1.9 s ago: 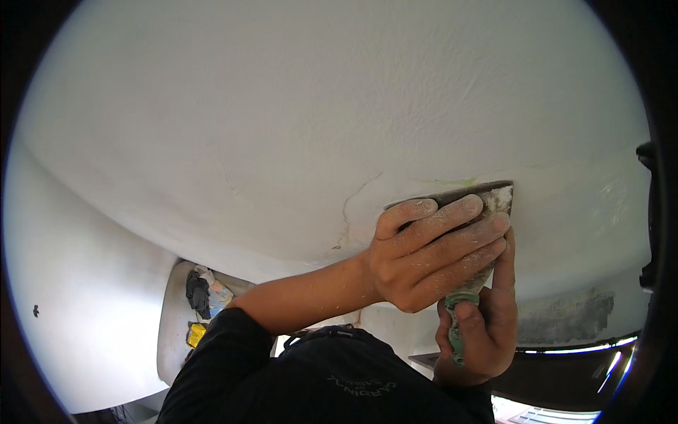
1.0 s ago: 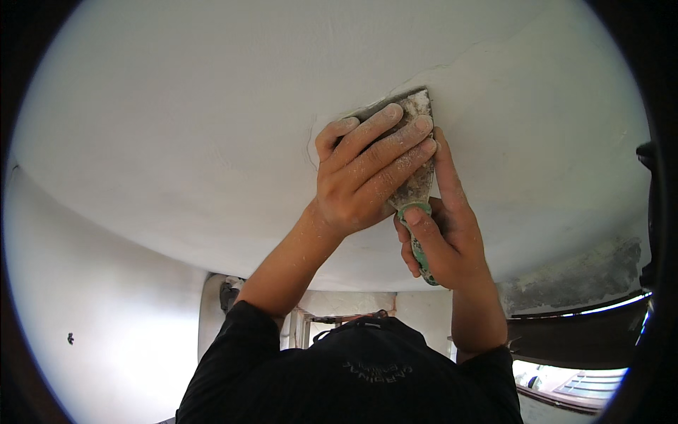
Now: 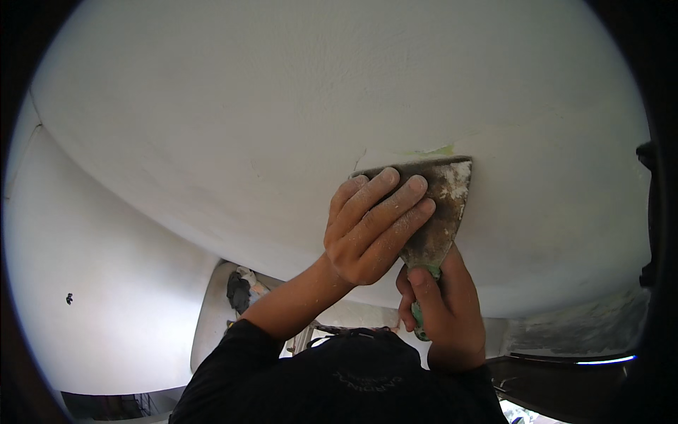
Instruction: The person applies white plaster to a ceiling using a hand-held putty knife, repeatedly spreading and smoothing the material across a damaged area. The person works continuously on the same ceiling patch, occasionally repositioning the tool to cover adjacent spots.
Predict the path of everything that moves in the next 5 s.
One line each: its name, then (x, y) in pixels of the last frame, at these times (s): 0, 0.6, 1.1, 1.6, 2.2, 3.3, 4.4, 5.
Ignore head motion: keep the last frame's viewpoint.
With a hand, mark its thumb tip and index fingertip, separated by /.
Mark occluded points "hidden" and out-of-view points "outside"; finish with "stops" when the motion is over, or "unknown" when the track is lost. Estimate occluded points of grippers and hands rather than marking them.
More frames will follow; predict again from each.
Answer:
green-handled metal putty knife: (426, 226) (422, 229) (429, 239) (436, 239) (447, 217) (405, 285) (419, 267) (482, 201)
left hand: (419, 219)/(426, 200) (420, 227)/(426, 209) (424, 238)/(429, 215) (430, 240)/(434, 216) (442, 216)/(448, 198) (346, 291)/(346, 282) (405, 272)/(419, 254) (496, 204)/(513, 174)
right hand: (413, 266)/(407, 240) (405, 276)/(401, 243) (412, 285)/(408, 254) (421, 278)/(417, 253) (439, 256)/(433, 233) (397, 312)/(409, 292) (417, 307)/(421, 289) (475, 278)/(504, 207)

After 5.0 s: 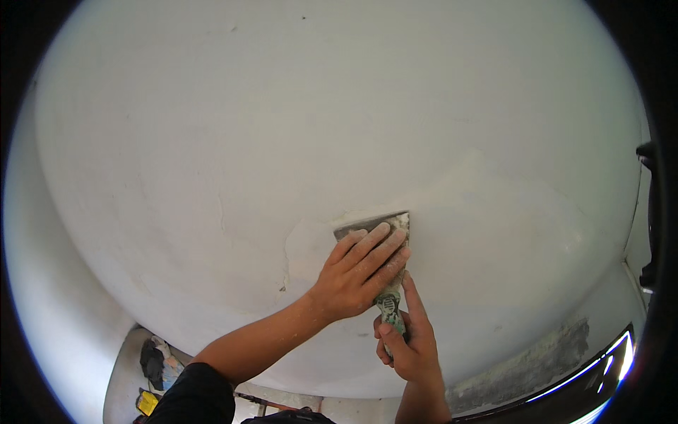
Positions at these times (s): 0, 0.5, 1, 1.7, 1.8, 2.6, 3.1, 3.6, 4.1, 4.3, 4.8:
green-handled metal putty knife: (383, 270) (393, 271) (394, 275) (391, 270) (395, 264) (400, 238) (420, 260) (425, 259) (434, 240) (435, 248) (464, 245)
left hand: (394, 272)/(405, 249) (407, 272)/(413, 250) (404, 274)/(412, 259) (398, 270)/(405, 250) (404, 268)/(408, 247) (401, 247)/(417, 226) (425, 263)/(435, 248) (432, 264)/(442, 246) (440, 244)/(453, 225) (440, 250)/(454, 234) (463, 241)/(484, 232)
right hand: (382, 325)/(403, 276) (394, 327)/(416, 281) (394, 320)/(414, 278) (399, 318)/(416, 273) (405, 314)/(418, 266) (402, 298)/(416, 247) (421, 310)/(434, 265) (425, 306)/(440, 262) (434, 287)/(444, 241) (433, 296)/(446, 253) (460, 290)/(469, 246)

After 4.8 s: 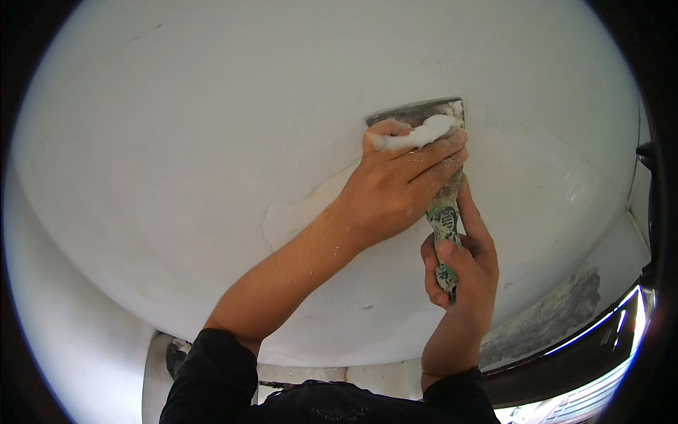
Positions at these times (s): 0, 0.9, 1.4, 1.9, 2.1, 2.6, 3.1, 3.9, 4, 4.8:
green-handled metal putty knife: (434, 180) (362, 329) (316, 339) (317, 330) (316, 328) (311, 312) (331, 257) (327, 263) (326, 264) (322, 249)
left hand: (433, 175)/(457, 158) (292, 360)/(292, 362) (262, 387)/(256, 384) (277, 360)/(271, 350) (265, 340)/(253, 322) (298, 315)/(298, 293) (332, 253)/(339, 232) (332, 263)/(342, 247) (330, 263)/(341, 248) (334, 251)/(345, 237)
right hand: (436, 239)/(445, 182) (374, 362)/(374, 356) (336, 370)/(335, 360) (333, 361)/(332, 357) (330, 358)/(330, 354) (343, 351)/(339, 317) (339, 310)/(348, 274) (331, 307)/(345, 279) (328, 307)/(342, 280) (317, 296)/(326, 275)

